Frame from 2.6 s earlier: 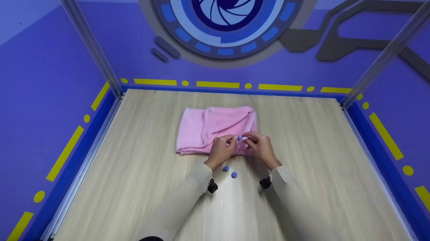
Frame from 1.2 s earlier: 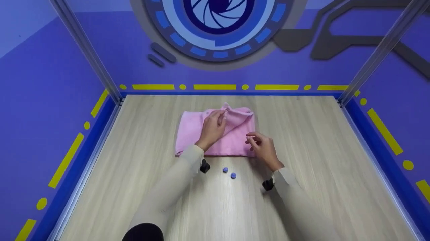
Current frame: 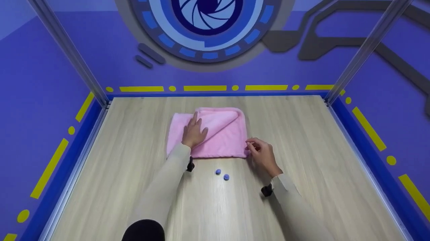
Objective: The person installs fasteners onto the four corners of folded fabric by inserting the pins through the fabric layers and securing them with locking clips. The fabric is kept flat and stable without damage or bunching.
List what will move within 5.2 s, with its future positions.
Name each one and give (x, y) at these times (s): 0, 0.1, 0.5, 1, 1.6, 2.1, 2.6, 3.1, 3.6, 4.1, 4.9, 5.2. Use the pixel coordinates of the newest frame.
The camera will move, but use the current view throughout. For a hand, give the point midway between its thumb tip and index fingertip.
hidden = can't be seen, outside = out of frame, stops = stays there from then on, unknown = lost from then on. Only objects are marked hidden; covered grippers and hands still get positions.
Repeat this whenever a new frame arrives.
left hand: (206, 126) (206, 127) (206, 128) (203, 131) (198, 140) (197, 148) (199, 149) (206, 145) (230, 147) (244, 160) (245, 165) (245, 157)
right hand: (249, 146) (249, 146) (249, 145) (253, 143) (254, 142) (252, 143) (253, 143) (257, 145) (262, 145) (264, 145) stops

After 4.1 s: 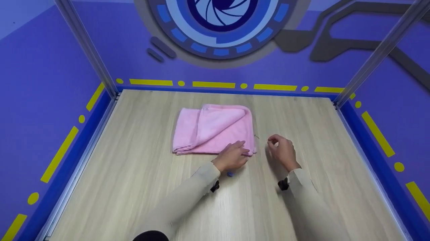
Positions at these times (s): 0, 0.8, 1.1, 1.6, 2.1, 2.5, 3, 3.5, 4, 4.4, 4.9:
left hand: (250, 158) (250, 163) (250, 155) (246, 143) (242, 139) (242, 138) (243, 138) (243, 140) (232, 158) (230, 168) (228, 166)
right hand: (271, 144) (272, 146) (272, 145) (262, 141) (250, 136) (246, 132) (245, 132) (242, 134) stops

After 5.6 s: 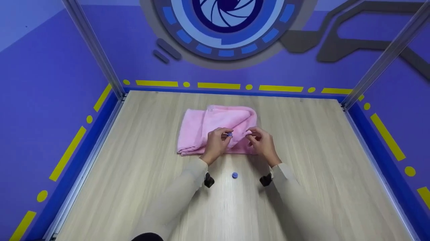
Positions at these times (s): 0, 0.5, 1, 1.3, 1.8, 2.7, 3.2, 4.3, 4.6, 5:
small blue round clip: (230, 135) (235, 133) (237, 133) (238, 134) (238, 135) (242, 131) (243, 132) (244, 133) (244, 132) hidden
left hand: (235, 136) (239, 135) (242, 136) (242, 136) (242, 136) (242, 135) (243, 135) (244, 144) (246, 146) (244, 138)

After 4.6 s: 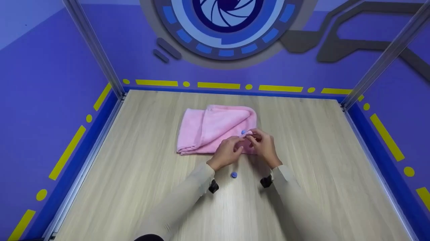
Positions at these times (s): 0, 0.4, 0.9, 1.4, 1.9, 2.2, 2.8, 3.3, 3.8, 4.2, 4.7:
left hand: (246, 146) (244, 137) (232, 120) (218, 114) (214, 118) (214, 119) (212, 121) (207, 127) (206, 133) (216, 131) (236, 138)
right hand: (249, 137) (253, 133) (255, 136) (258, 137) (259, 138) (262, 139) (264, 138) (262, 137) (262, 140) (266, 140) (271, 141)

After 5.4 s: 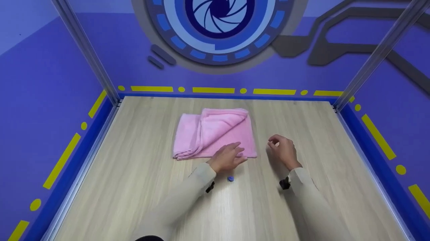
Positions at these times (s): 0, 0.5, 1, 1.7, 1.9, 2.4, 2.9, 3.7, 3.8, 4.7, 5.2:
left hand: (247, 156) (252, 163) (252, 166) (253, 165) (253, 163) (253, 152) (248, 146) (246, 144) (247, 144) (248, 147) (247, 150)
right hand: (271, 145) (273, 146) (272, 147) (270, 148) (269, 148) (263, 147) (256, 142) (250, 137) (250, 137) (247, 139) (247, 143)

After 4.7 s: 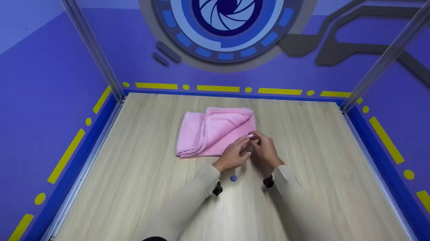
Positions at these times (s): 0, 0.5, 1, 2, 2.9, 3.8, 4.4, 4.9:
small blue round clip: (234, 178) (234, 178) (234, 174) (235, 165) (236, 146) (241, 139) stops
left hand: (252, 147) (251, 150) (241, 175) (239, 167) (240, 148) (245, 141) stops

